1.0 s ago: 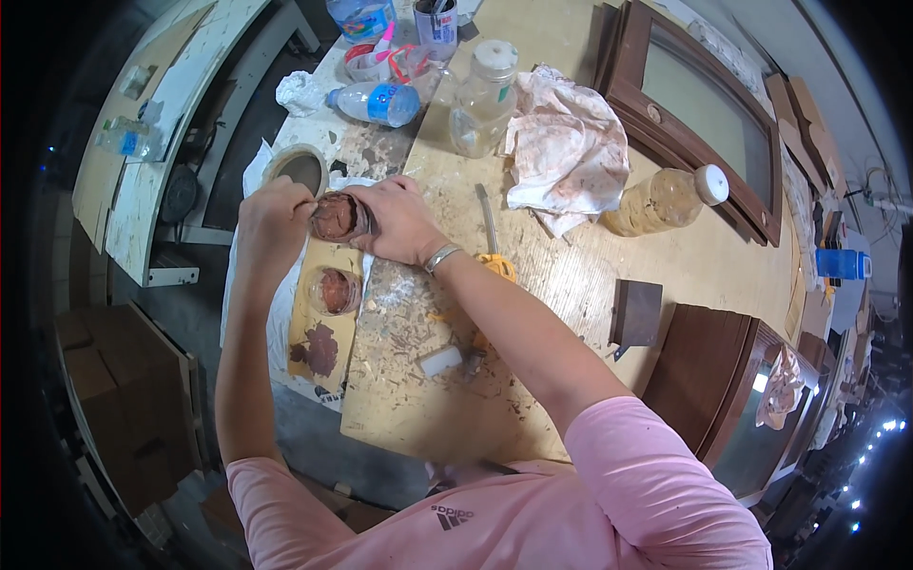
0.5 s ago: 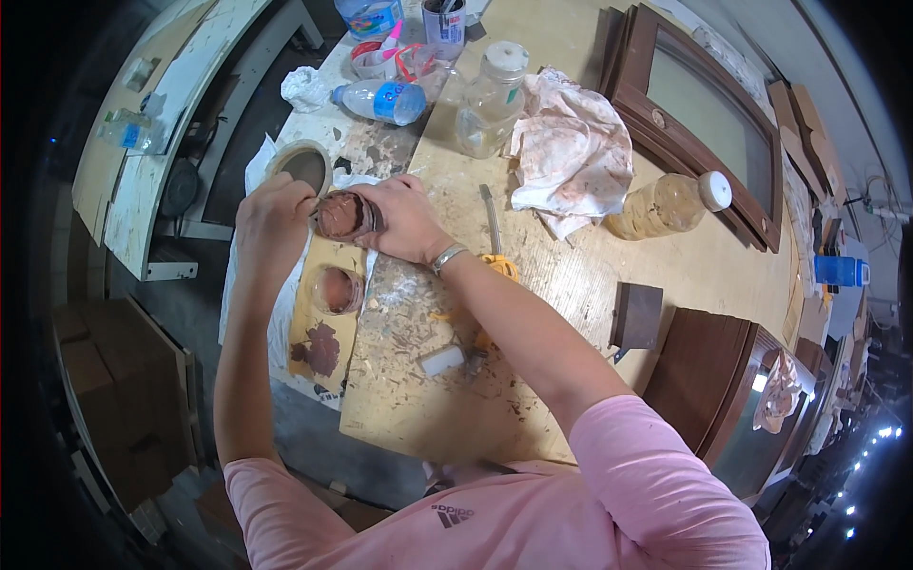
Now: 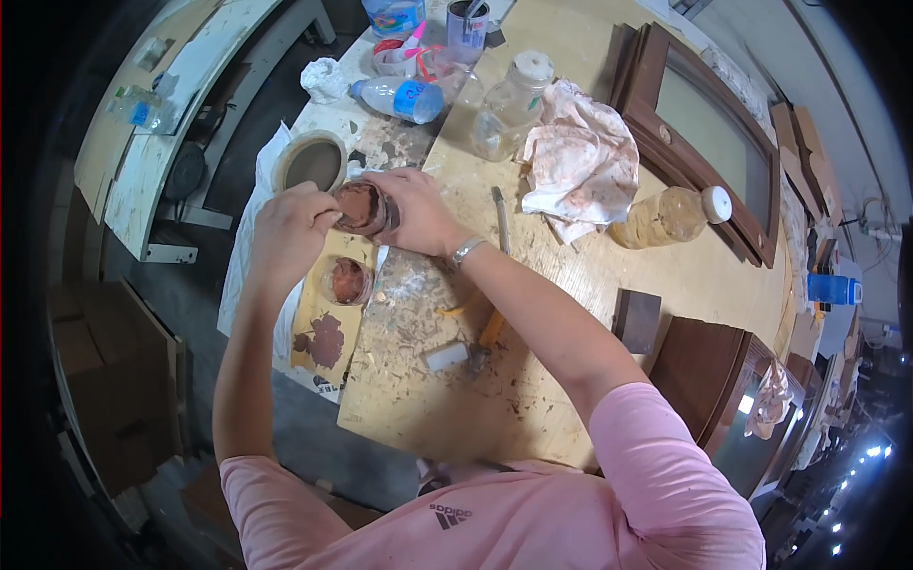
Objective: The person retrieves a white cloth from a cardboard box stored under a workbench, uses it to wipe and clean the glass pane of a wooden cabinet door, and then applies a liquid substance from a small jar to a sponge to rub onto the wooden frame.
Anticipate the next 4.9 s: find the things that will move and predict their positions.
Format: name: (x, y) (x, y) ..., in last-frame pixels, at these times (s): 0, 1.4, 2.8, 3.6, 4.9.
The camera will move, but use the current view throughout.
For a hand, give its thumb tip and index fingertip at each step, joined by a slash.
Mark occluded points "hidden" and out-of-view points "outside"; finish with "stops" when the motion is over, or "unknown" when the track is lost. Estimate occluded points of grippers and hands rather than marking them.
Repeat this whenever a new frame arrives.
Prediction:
metal spatula: (342, 218) (322, 223) (341, 282) stops
small white sponge block: (447, 356) (447, 356) (447, 356) (447, 356) (355, 208)
left hand: (326, 210)/(324, 202) (299, 219)/(302, 213) (322, 268)/(319, 262) (317, 269)/(319, 270) (352, 201)/(351, 190)
right hand: (376, 237)/(366, 180) (706, 407)/(709, 383) (689, 414)/(686, 402) stops

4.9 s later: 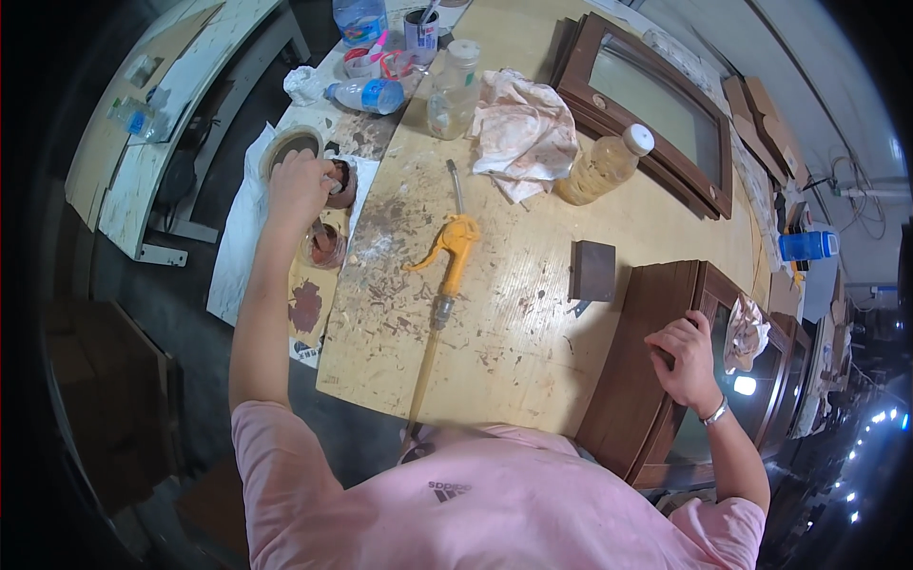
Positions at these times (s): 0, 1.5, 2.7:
metal spatula: (320, 232) (312, 225) (303, 213)
small white sponge block: (330, 184) hidden (310, 308)
left hand: (328, 181)/(327, 172) (337, 257)/(309, 231) (333, 246)/(322, 230)
right hand: (658, 355)/(653, 343) (654, 353)/(648, 343) (343, 331)/(337, 286)

